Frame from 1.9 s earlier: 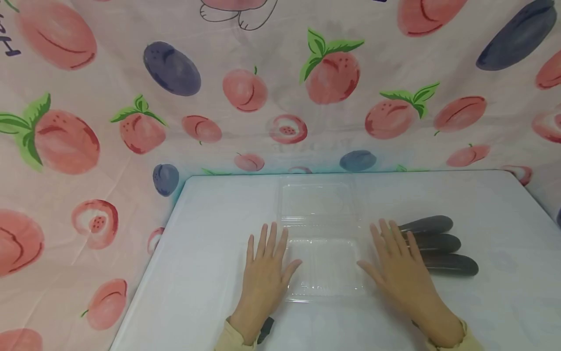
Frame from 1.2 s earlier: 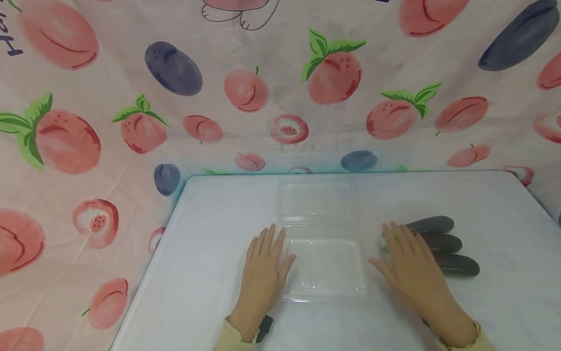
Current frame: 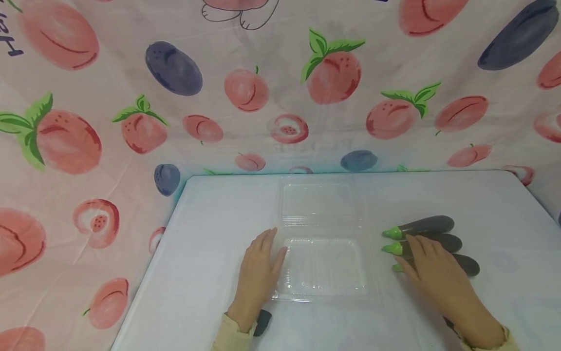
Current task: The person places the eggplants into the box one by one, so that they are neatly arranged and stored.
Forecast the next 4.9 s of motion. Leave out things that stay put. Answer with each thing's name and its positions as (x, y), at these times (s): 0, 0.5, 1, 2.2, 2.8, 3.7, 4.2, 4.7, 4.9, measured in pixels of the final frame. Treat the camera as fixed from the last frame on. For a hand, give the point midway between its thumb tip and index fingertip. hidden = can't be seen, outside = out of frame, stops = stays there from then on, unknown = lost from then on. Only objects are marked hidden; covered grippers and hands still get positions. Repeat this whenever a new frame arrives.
dark purple eggplant with green stem: (438, 264) (438, 264) (438, 263) (438, 263) (436, 261) (429, 247) (419, 243) (407, 238) (402, 237)
right hand: (403, 248) (410, 255) (409, 260) (417, 261) (415, 260) (406, 249) (397, 244) (384, 239) (380, 238)

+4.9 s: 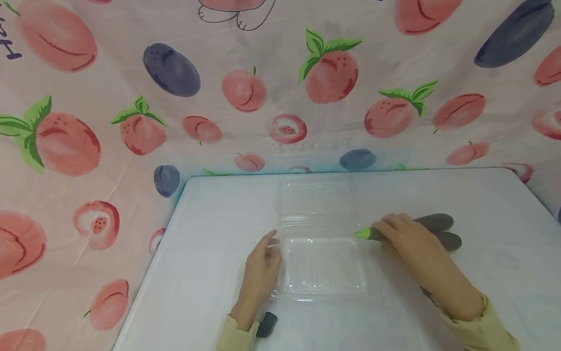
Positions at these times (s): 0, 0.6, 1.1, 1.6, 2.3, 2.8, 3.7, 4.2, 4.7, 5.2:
dark purple eggplant with green stem: (401, 235) (384, 232) (370, 231) (358, 231) (341, 231) (333, 232) (327, 237) stops
right hand: (379, 237) (360, 231) (348, 232) (339, 233) (322, 232) (315, 235) (312, 240) (311, 242) stops

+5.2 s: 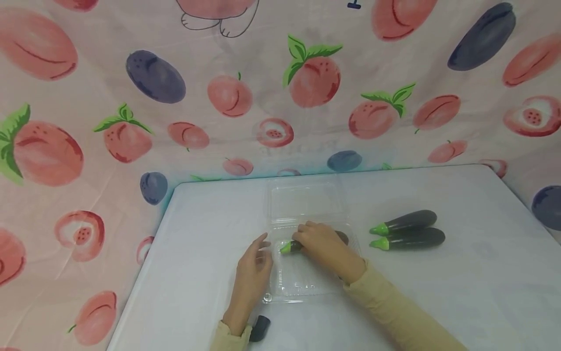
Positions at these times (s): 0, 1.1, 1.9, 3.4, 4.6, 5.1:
right hand: (301, 247) (300, 244) (310, 240) (344, 235) (365, 235) (376, 238)

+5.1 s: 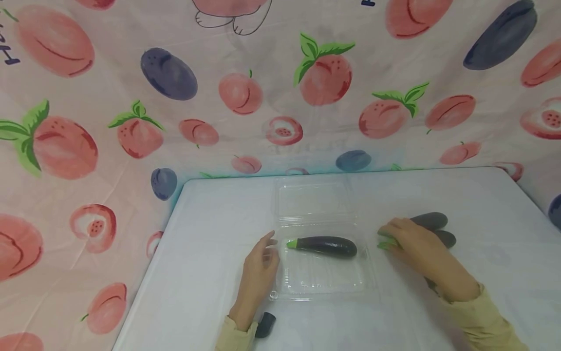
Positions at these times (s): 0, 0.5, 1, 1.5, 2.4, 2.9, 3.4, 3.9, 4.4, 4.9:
dark purple eggplant with green stem: (419, 241) (419, 241) (419, 241) (418, 240) (418, 242) (415, 240) (410, 235) (411, 231) (399, 230) (386, 230)
right hand: (385, 239) (392, 242) (398, 244) (397, 244) (394, 243) (393, 239) (388, 233) (390, 230) (376, 228) (361, 228)

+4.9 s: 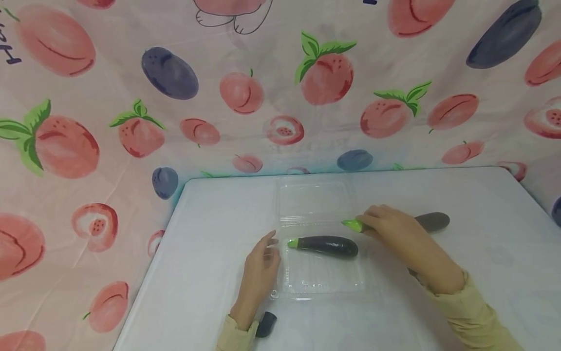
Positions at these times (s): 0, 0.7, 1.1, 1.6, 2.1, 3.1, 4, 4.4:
dark purple eggplant with green stem: (387, 230) (370, 234) (362, 235) (351, 239) (340, 242) (330, 250) (326, 256) (324, 256)
right hand: (362, 227) (347, 232) (339, 233) (328, 237) (318, 241) (308, 250) (307, 260) (306, 262)

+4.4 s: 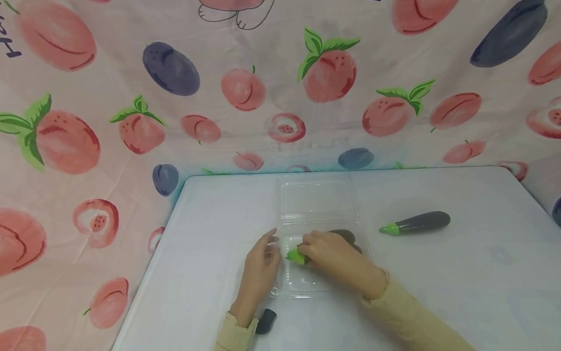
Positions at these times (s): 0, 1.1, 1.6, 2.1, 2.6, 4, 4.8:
right hand: (307, 260) (302, 258) (303, 259) (303, 258) (306, 257) (332, 241) (349, 235)

